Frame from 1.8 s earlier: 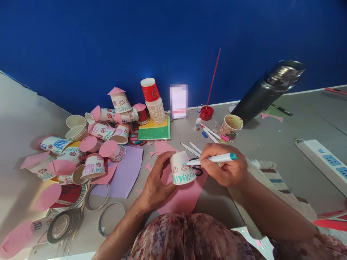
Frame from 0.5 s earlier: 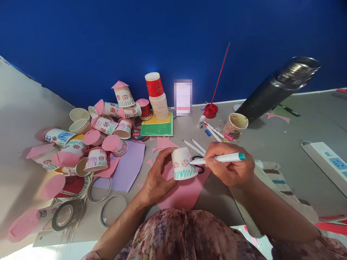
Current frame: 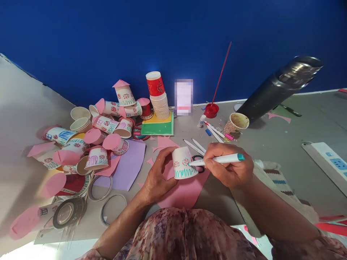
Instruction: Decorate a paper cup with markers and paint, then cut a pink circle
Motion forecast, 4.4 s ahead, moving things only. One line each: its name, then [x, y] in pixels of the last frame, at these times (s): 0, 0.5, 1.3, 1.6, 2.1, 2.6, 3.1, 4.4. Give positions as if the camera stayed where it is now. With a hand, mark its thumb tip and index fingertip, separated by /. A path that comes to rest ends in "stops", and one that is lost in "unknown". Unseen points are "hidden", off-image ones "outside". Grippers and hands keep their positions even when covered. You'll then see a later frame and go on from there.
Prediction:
white paper cup with drawn flowers and grass: [184, 163] [184, 164] [184, 164] [184, 164] [182, 163] [184, 164] [184, 164] [173, 169]
white marker with teal end: [218, 160] [221, 156] [216, 160] [217, 159] [222, 156] [216, 158] [220, 158] [191, 161]
left hand: [180, 176]/[176, 150] [180, 176]/[176, 150] [177, 177]/[179, 152] [176, 177]/[179, 152] [178, 177]/[175, 150] [180, 178]/[176, 150] [180, 178]/[177, 151] [185, 183]/[170, 155]
right hand: [207, 158]/[206, 166] [210, 155]/[209, 163] [205, 159]/[205, 166] [206, 158]/[206, 165] [210, 154]/[209, 161] [206, 157]/[205, 164] [209, 157]/[207, 163] [180, 188]/[181, 152]

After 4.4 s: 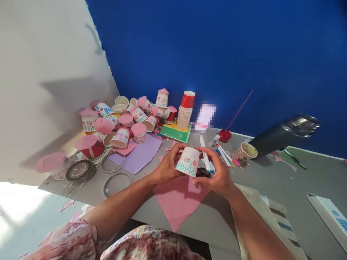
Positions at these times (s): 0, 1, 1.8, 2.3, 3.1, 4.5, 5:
white marker with teal end: [206, 159] [221, 160] [216, 165] [214, 166] [215, 163] [213, 165] [211, 165]
left hand: [196, 175]/[189, 150] [183, 169]/[189, 147] [181, 169]/[190, 149] [181, 169]/[190, 150] [182, 170]/[191, 151] [189, 174]/[194, 153] [184, 173]/[193, 153]
right hand: [190, 179]/[198, 150] [215, 160]/[210, 152] [207, 161]/[206, 164] [206, 162]/[206, 166] [208, 160]/[206, 164] [205, 161]/[204, 165] [204, 162]/[203, 167]

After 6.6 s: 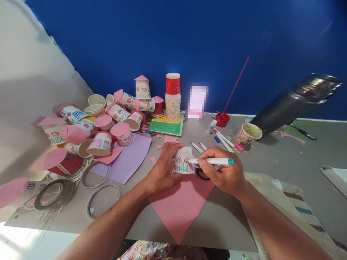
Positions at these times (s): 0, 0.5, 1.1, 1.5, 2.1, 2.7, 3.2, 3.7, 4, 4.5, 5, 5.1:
white paper cup with drawn flowers and grass: [184, 160] [185, 160] [185, 160] [184, 160] [186, 152] [186, 154] [185, 154] [186, 154] [184, 151] [160, 135] [160, 137] [162, 138]
white marker with teal end: [211, 161] [215, 160] [215, 159] [215, 159] [218, 148] [205, 147] [203, 147] [203, 148] [206, 144] [188, 155] [184, 151] [185, 151]
left hand: [175, 173]/[186, 150] [176, 172]/[186, 150] [176, 173]/[186, 150] [176, 172]/[186, 149] [183, 169]/[181, 140] [179, 175]/[183, 141] [183, 173]/[179, 134] [184, 172]/[183, 141] [181, 168]/[178, 139] [150, 137]/[165, 138] stops
right hand: [202, 157]/[203, 165] [204, 156]/[205, 163] [205, 156]/[206, 163] [205, 155]/[206, 162] [209, 147]/[203, 141] [191, 171]/[194, 139] [189, 171]/[194, 140] [189, 173]/[192, 142] [194, 170]/[195, 136] [182, 173]/[178, 152] [185, 166]/[180, 159] [186, 165]/[180, 159]

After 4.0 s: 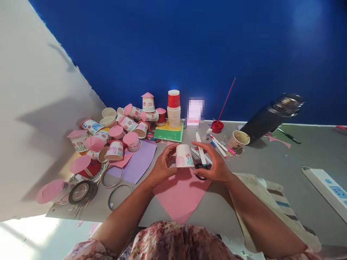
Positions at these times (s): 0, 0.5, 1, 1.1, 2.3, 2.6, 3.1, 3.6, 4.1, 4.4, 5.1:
white paper cup with drawn flowers and grass: [184, 156] [166, 147] [167, 150] [169, 151] [187, 134] [188, 137] [189, 140] [189, 140] [167, 149] [166, 151] [162, 156]
white marker with teal end: [201, 150] [187, 158] [184, 154] [185, 154] [209, 138] [209, 137] [210, 137] [208, 138] [209, 145] [208, 148] [209, 148]
left hand: [182, 169]/[179, 146] [157, 145]/[169, 145] [155, 143]/[169, 145] [157, 144]/[169, 144] [183, 138]/[188, 126] [182, 144]/[190, 133] [191, 138]/[187, 126] [193, 137]/[190, 129] [172, 145]/[167, 139] [168, 149]/[164, 141] [163, 154]/[158, 145]
right hand: [192, 171]/[193, 144] [184, 174]/[180, 156] [186, 167]/[181, 162] [186, 167]/[182, 162] [209, 144]/[210, 139] [209, 143]/[209, 139] [210, 142]/[210, 139] [209, 143]/[208, 140] [213, 150]/[211, 147] [213, 151]/[211, 148] [203, 170]/[205, 171]

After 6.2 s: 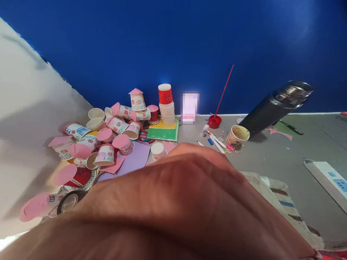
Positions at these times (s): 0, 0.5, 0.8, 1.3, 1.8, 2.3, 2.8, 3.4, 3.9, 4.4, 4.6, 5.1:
white paper cup with drawn flowers and grass: [158, 151] [158, 151] [158, 151] [158, 151] [158, 153] [163, 156] [156, 162] [147, 150] [158, 125] stops
black-handled scissors: hidden hidden hidden [197, 151] [209, 149] [207, 148] [205, 150] stops
large pink paper sheet with circular cutouts: [170, 147] [170, 147] [170, 147] [170, 147] [170, 147] [170, 147] [170, 147] [170, 147] [170, 147] [178, 184] [178, 193] [175, 187]

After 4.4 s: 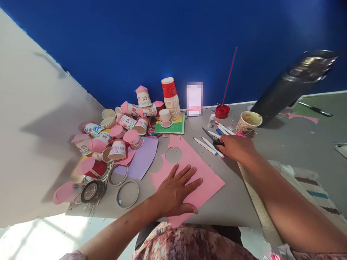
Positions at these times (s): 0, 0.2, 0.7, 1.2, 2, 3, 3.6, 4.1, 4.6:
large pink paper sheet with circular cutouts: [188, 178] [188, 187] [184, 183] [186, 181] [182, 181] stops
left hand: [199, 217]/[203, 181] [192, 227]/[203, 196] [195, 212]/[200, 186] [202, 218]/[201, 184] [177, 142]/[177, 139] unknown
right hand: [220, 145]/[222, 146] [220, 144]/[222, 145] [219, 144]/[224, 145] [195, 157]/[195, 158] [192, 162]/[192, 161] stops

